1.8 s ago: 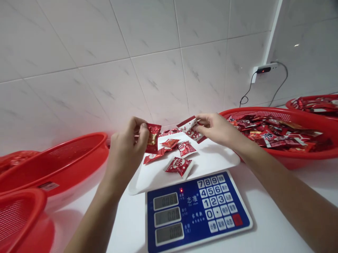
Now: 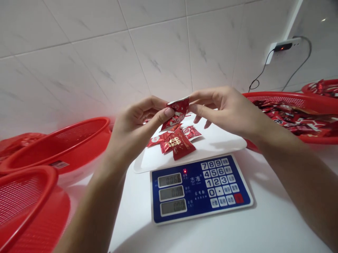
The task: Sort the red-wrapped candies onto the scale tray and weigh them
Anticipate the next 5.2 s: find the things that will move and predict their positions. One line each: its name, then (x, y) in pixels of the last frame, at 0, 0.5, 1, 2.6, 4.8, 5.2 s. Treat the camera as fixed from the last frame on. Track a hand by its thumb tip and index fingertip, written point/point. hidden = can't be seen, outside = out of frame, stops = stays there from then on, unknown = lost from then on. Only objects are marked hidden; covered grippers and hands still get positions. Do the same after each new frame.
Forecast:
red candy with white print: (176, 112) (188, 110) (255, 106) hidden hidden hidden
small bunch of red candies: (173, 136) (173, 136) (181, 137) (177, 130) hidden hidden
handful of assorted red candies: hidden hidden hidden hidden (279, 64) (191, 110)
red candy with gold emblem: hidden hidden hidden hidden (256, 65) (170, 103)
left hand: (176, 110)/(175, 114) (184, 113)/(184, 117) (197, 140)/(188, 119) (192, 123)/(190, 121) (181, 83)/(176, 80) (191, 110)/(175, 98)
right hand: (186, 108)/(176, 107) (180, 111)/(183, 113) (261, 100)/(267, 100) unknown

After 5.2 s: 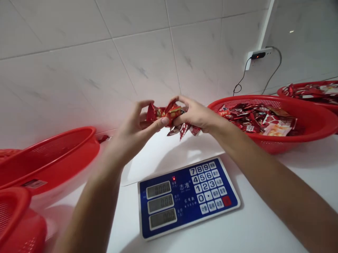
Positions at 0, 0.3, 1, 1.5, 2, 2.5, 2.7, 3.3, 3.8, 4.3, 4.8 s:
handful of assorted red candies: (177, 118) (188, 124) (190, 110) (183, 117) (188, 113) (191, 103) (190, 103) (189, 105) (189, 103) stops
red candy with gold emblem: (154, 114) (154, 127) (167, 149) stops
dark maroon candy: (174, 131) (182, 132) (181, 123) (176, 135) (166, 128) (176, 140) hidden hidden hidden hidden hidden
red 520 candy: (184, 130) (192, 132) (202, 122) (191, 130) (198, 152) (198, 152) (199, 148) (186, 142) (187, 149) (172, 128) (172, 130)
left hand: (175, 119)/(160, 107) (161, 128)/(152, 126) (167, 123)/(161, 117) (176, 129)/(172, 140) (162, 131)/(165, 132) (178, 139)/(185, 139) (198, 160)/(206, 161) (183, 150)/(191, 152) (181, 147)/(193, 146) (179, 136)/(177, 129) (178, 138)/(175, 127)
right hand: (171, 128)/(170, 107) (179, 129)/(178, 112) (179, 117)/(179, 95) (170, 123)/(173, 108) (180, 119)/(182, 106) (179, 112)/(186, 97) (177, 113)/(184, 97) (177, 114)/(182, 99) (176, 114)/(184, 97) (178, 113)/(186, 96) (179, 110)/(185, 98)

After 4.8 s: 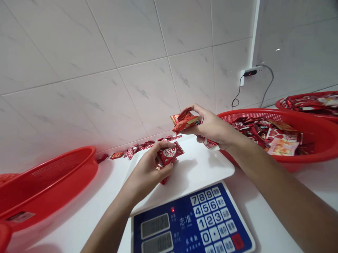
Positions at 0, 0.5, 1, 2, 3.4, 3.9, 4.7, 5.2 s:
handful of assorted red candies: (188, 124) (187, 124) (181, 132) (185, 147) (189, 135) (185, 144) (194, 145) (204, 152)
red 520 candy: (170, 152) (170, 158) (172, 165) stops
orange-red candy with gold print: hidden hidden (179, 132) (160, 149) (152, 153) (152, 156) (151, 161) (151, 161)
red packet with black character: hidden hidden hidden hidden hidden (167, 141) (145, 134) (165, 152)
left hand: (177, 160)/(174, 147) (173, 150)/(173, 162) (160, 142)/(159, 139) (162, 141)/(166, 142) (153, 151)/(148, 149) (173, 150)/(167, 143) (144, 137)/(139, 144) (157, 150)/(160, 149)
right hand: (176, 132)/(182, 118) (176, 134)/(181, 119) (168, 145)/(173, 127) (160, 146)/(169, 142) (174, 128)/(180, 133) (164, 137)/(162, 141) (170, 129)/(171, 142) (169, 144)/(174, 154)

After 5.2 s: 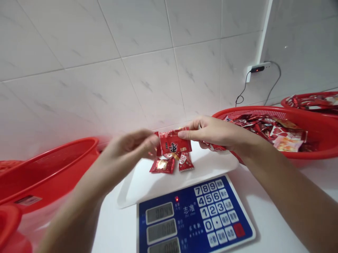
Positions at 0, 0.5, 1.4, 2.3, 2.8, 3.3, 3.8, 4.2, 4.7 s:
red 520 candy: (185, 162) (185, 162) (185, 162) (185, 162) (185, 162) (185, 162) (187, 162) (190, 149) (226, 73)
red packet with black character: (173, 143) (174, 146) (173, 140) (153, 127) (169, 152) (172, 152) stops
small orange-red candy: hidden hidden (195, 132) (186, 142) (195, 130) (197, 127) (193, 145) (197, 142) (250, 74)
left hand: (165, 140)/(167, 141) (176, 153)/(179, 149) (176, 142)/(177, 141) (153, 130)/(154, 128) (166, 149)/(160, 157) (159, 139)/(154, 145) (164, 145)/(159, 150) stops
right hand: (176, 135)/(180, 146) (180, 152)/(180, 154) (171, 148)/(181, 149) (173, 157)/(174, 150) (186, 140)/(184, 138) (186, 137)/(184, 135) (185, 163)/(183, 157) (193, 150)/(192, 151) (222, 76)/(216, 72)

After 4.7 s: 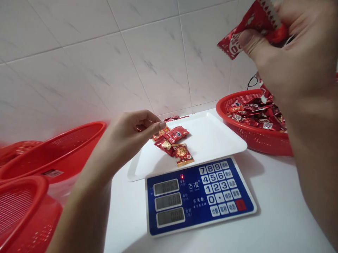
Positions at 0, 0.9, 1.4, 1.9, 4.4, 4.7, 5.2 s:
red 520 candy: (246, 34) (269, 86) hidden hidden hidden hidden hidden
red candy with gold ends: (183, 154) (183, 152) (179, 140) (176, 135) hidden hidden hidden
small orange-red candy: (278, 34) (287, 74) (277, 72) (248, 84) (173, 138) (176, 136) (171, 117)
left hand: (167, 124)/(162, 130) (191, 162)/(182, 126) (189, 143)/(188, 138) (188, 139)/(184, 140) unknown
right hand: (240, 39)/(232, 36) (263, 88)/(265, 86) (250, 83)/(254, 86) (232, 95)/(229, 97) (179, 138)/(176, 138) (182, 137)/(181, 137) (169, 118)/(175, 135)

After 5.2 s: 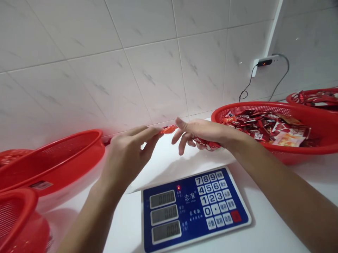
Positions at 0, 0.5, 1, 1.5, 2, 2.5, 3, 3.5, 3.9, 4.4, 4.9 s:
small orange-red candy: (169, 129) (170, 144) (173, 156) stops
red candy with white ends and round logo: (206, 144) (208, 147) (186, 135) (178, 147) (178, 149) (177, 150) (179, 151) (182, 152) (182, 153) (181, 141) (170, 140)
left hand: (160, 134)/(165, 135) (171, 141)/(166, 153) (183, 142)/(180, 155) (176, 151)/(172, 155) (174, 152)/(170, 159) (171, 151)/(170, 159) (172, 154)/(171, 161) (176, 158)/(175, 164) (175, 160)/(177, 166) (177, 152)/(175, 141) (172, 140)/(165, 154)
right hand: (168, 131)/(173, 146) (167, 145)/(180, 147) (177, 109)/(171, 109) (181, 143)/(176, 141) (181, 147)/(176, 145) (180, 144)/(174, 145) (181, 144)/(177, 145) (184, 146)/(177, 147) (185, 147)/(177, 148) (182, 134)/(174, 130) (174, 143)/(175, 142)

